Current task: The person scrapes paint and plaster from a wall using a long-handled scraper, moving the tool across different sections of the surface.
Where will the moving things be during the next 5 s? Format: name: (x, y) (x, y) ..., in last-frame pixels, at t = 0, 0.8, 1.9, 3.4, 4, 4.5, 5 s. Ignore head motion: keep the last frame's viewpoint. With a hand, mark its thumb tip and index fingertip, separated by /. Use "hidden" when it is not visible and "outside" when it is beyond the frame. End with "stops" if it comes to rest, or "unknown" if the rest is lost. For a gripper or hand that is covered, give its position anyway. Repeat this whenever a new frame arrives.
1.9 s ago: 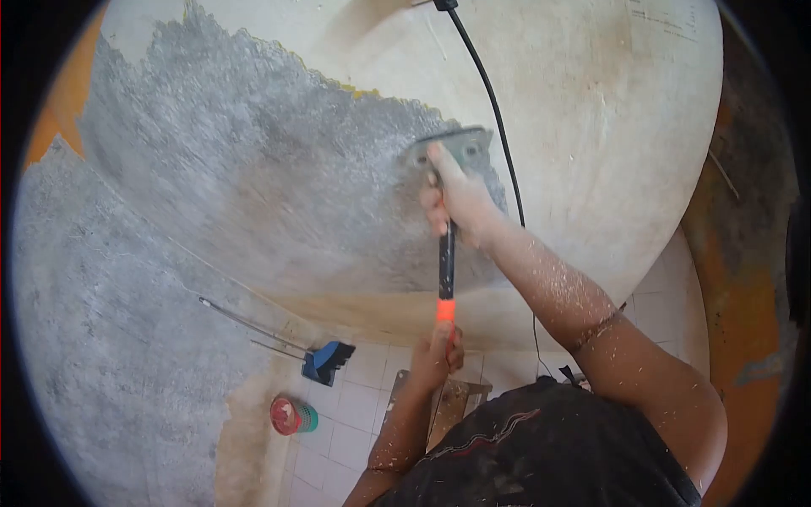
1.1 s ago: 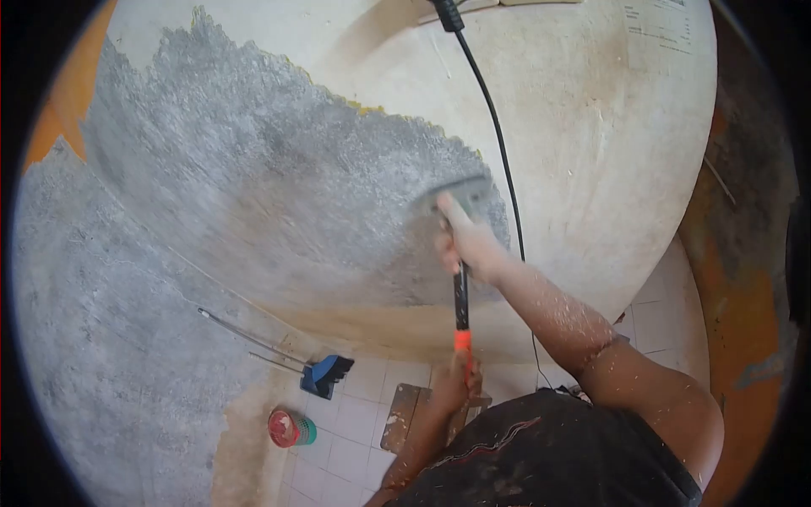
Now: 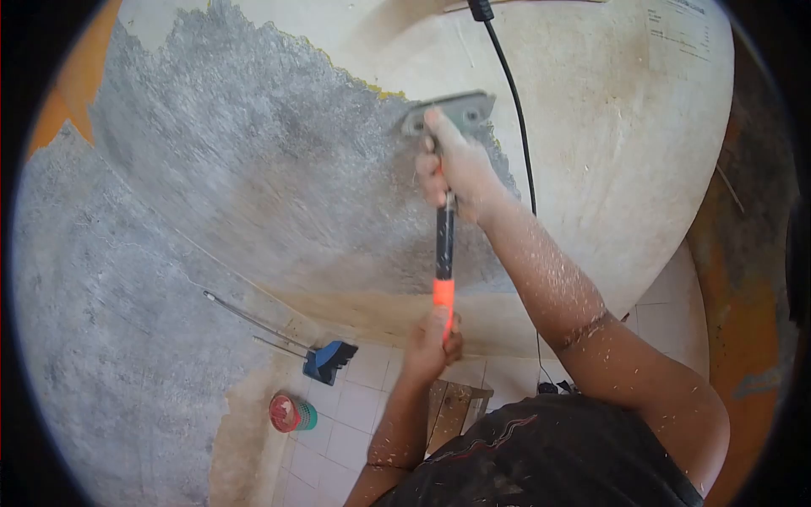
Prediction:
long-handled scraper with orange and black grip: (446, 221) (438, 235) (452, 245) (435, 235) (443, 252) (443, 237) (437, 208)
left hand: (437, 305)/(454, 331) (429, 316)/(444, 339) (445, 323)/(463, 334) (434, 326)/(422, 318) (449, 343)/(434, 333) (443, 332)/(434, 321) (452, 318)/(432, 300)
right hand: (434, 119)/(432, 154) (428, 140)/(426, 172) (430, 156)/(434, 180) (423, 141)/(435, 173) (420, 163)/(439, 190) (419, 152)/(442, 174) (408, 116)/(434, 138)

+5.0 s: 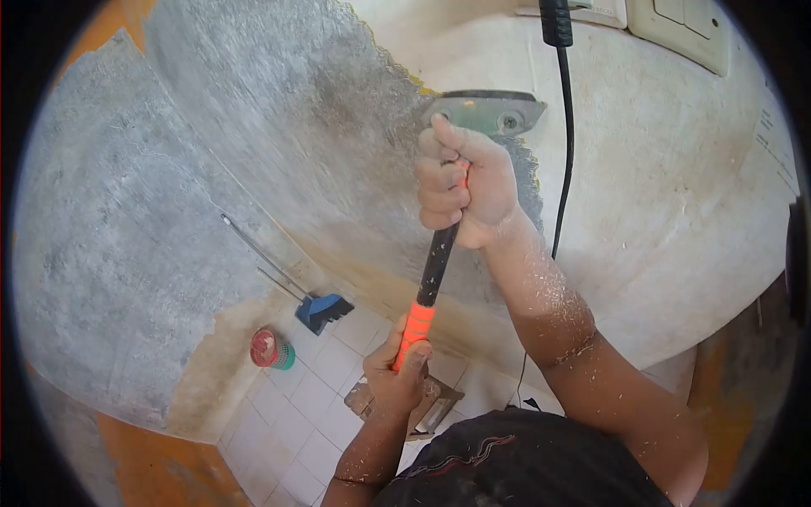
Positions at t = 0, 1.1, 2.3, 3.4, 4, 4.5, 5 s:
long-handled scraper with orange and black grip: (445, 237) (456, 300) (492, 321) (491, 318) (486, 307) stops
left hand: (425, 346)/(414, 319) (448, 367)/(441, 351) (475, 366)/(478, 388) (480, 370)/(473, 387) (473, 363)/(469, 386) (474, 367)/(469, 391) (469, 364)/(461, 387)
right hand: (441, 128)/(461, 164) (442, 236)/(449, 244) (520, 246)/(498, 262) (520, 232)/(492, 250) (517, 218)/(490, 234) (512, 231)/(489, 248) (516, 226)/(491, 244)

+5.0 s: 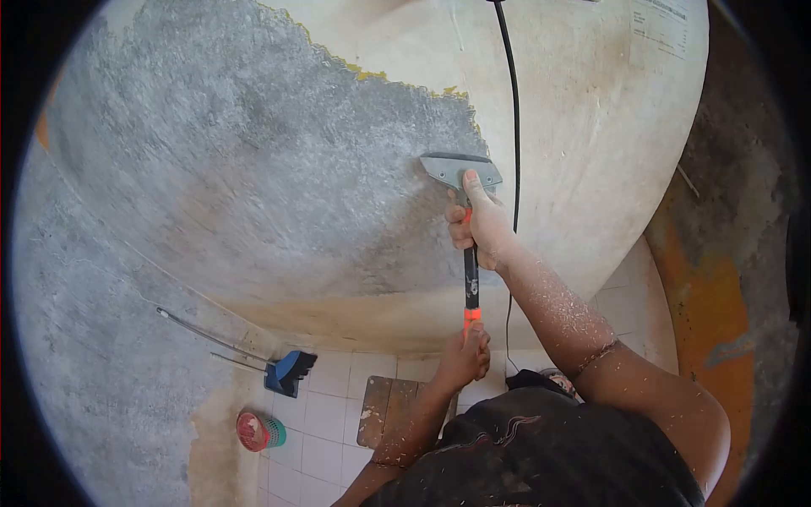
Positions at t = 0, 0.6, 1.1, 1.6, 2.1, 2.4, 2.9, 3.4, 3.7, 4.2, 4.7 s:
long-handled scraper with orange and black grip: (470, 260) (469, 250) (470, 248) (462, 239) (462, 240) (464, 247) (456, 228) (463, 240) (460, 230) (461, 206) (455, 199)
left hand: (477, 322)/(481, 348) (476, 316)/(480, 343) (481, 312)/(487, 342) (471, 306)/(477, 337) (472, 308)/(479, 336) (469, 311)/(479, 340) (460, 301)/(471, 332) (462, 308)/(477, 342) (459, 310)/(477, 347) (467, 293)/(489, 332) (459, 291)/(489, 330)
right hand: (471, 172)/(453, 199) (468, 163)/(449, 188) (465, 155)/(448, 186) (456, 142)/(437, 172) (458, 144)/(439, 176) (460, 147)/(440, 178) (460, 128)/(438, 159) (456, 142)/(436, 171) (449, 132)/(428, 167) (441, 120)/(434, 153) (429, 111)/(430, 143)

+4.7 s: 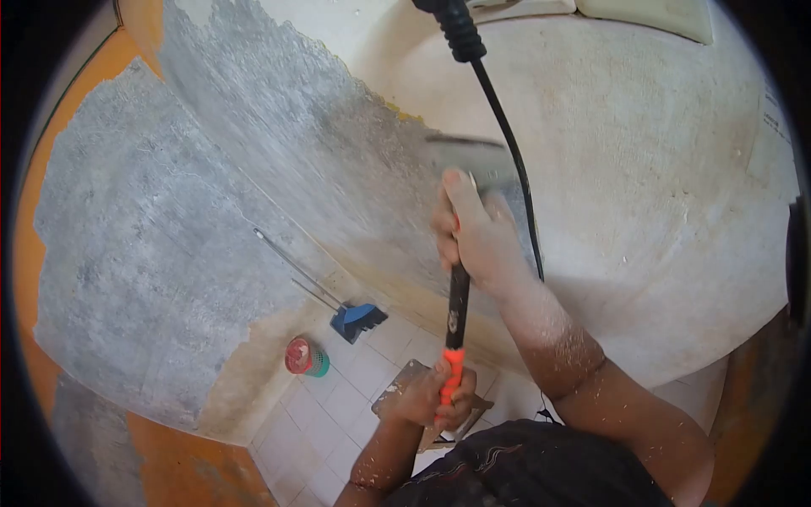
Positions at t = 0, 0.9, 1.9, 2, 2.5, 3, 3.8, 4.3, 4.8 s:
long-handled scraper with orange and black grip: (460, 276) (443, 279) (447, 268) (449, 288) (432, 283) (425, 272) (417, 278) (429, 302) (425, 292)
left hand: (437, 356)/(451, 399) (431, 347)/(439, 393) (439, 359)/(441, 325) (437, 373)/(442, 345) (407, 373)/(411, 345) (403, 369)/(406, 338) (406, 371)/(413, 345) (427, 382)/(434, 366) (418, 363)/(423, 371)
right hand: (451, 177)/(447, 213) (432, 169)/(427, 197) (462, 179)/(434, 215) (467, 202)/(442, 234) (451, 194)/(435, 225) (440, 180)/(428, 215) (425, 182)/(419, 218) (425, 214)/(423, 249) (417, 206)/(424, 238)

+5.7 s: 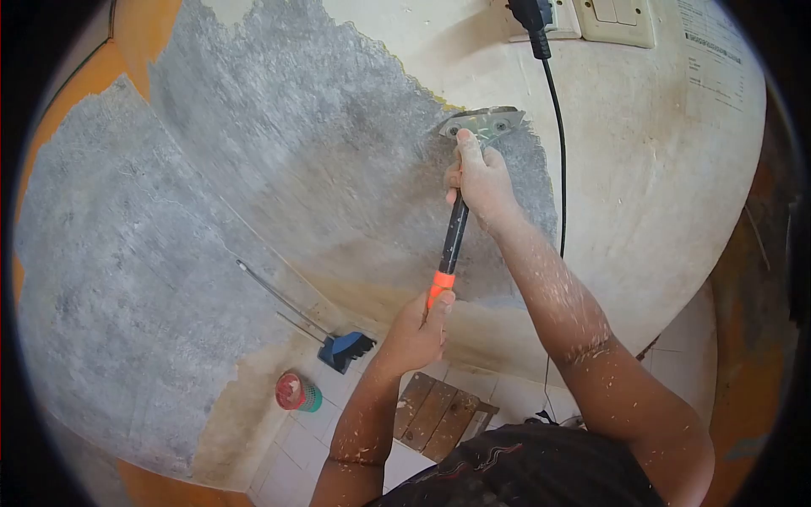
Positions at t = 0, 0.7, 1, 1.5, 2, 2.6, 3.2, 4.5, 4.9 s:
long-handled scraper with orange and black grip: (457, 222) (459, 220) (470, 254) (460, 213) (437, 204) (448, 238) (403, 183) (493, 250) (495, 249)
left hand: (451, 295)/(452, 313) (457, 296)/(455, 316) (462, 311)/(463, 327) (460, 287)/(460, 310) (435, 274)/(435, 306) (446, 297)/(448, 322) (400, 247)/(405, 273) (490, 351)/(490, 329) (490, 352)/(494, 350)
right hand: (464, 131)/(459, 163) (458, 134)/(456, 163) (466, 165)/(463, 193) (456, 136)/(456, 168) (435, 114)/(436, 149) (443, 156)/(441, 187) (398, 99)/(401, 128) (492, 170)/(487, 203) (492, 173)/(492, 203)

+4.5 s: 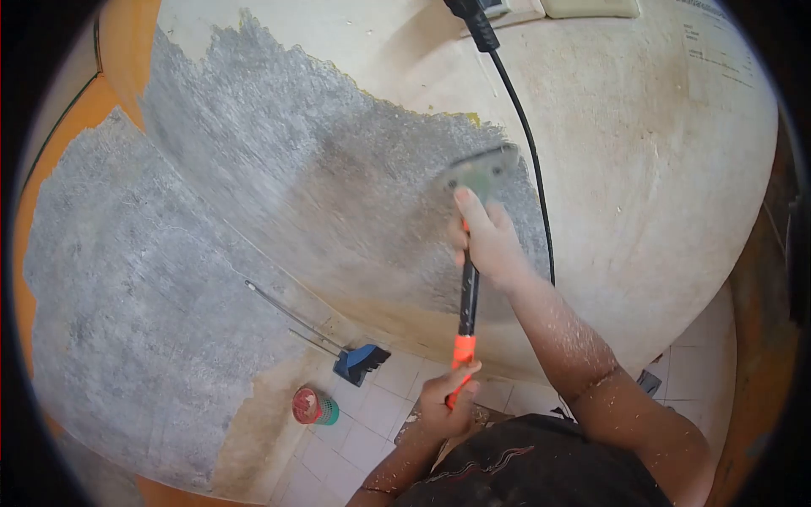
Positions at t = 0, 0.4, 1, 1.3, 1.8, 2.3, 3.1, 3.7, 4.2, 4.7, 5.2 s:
long-handled scraper with orange and black grip: (470, 279) (473, 277) (462, 253) (489, 293) (490, 301) (486, 295) (487, 302) (454, 249) (446, 250) (466, 260) (460, 256)
left hand: (474, 384)/(474, 361) (475, 384)/(480, 381) (465, 367)/(469, 367) (493, 388)/(499, 386) (495, 400)/(505, 396) (486, 392)/(494, 387) (488, 395)/(493, 382) (462, 371)/(449, 327) (422, 370)/(425, 333) (463, 371)/(453, 335) (453, 368)/(449, 331)
right hand: (462, 190)/(461, 227) (462, 194)/(467, 226) (450, 163)/(452, 202) (480, 212)/(480, 251) (480, 219)/(483, 261) (484, 211)/(484, 248) (482, 218)/(482, 257) (439, 156)/(446, 203) (443, 155)/(448, 201) (454, 171)/(460, 214) (447, 164)/(450, 192)

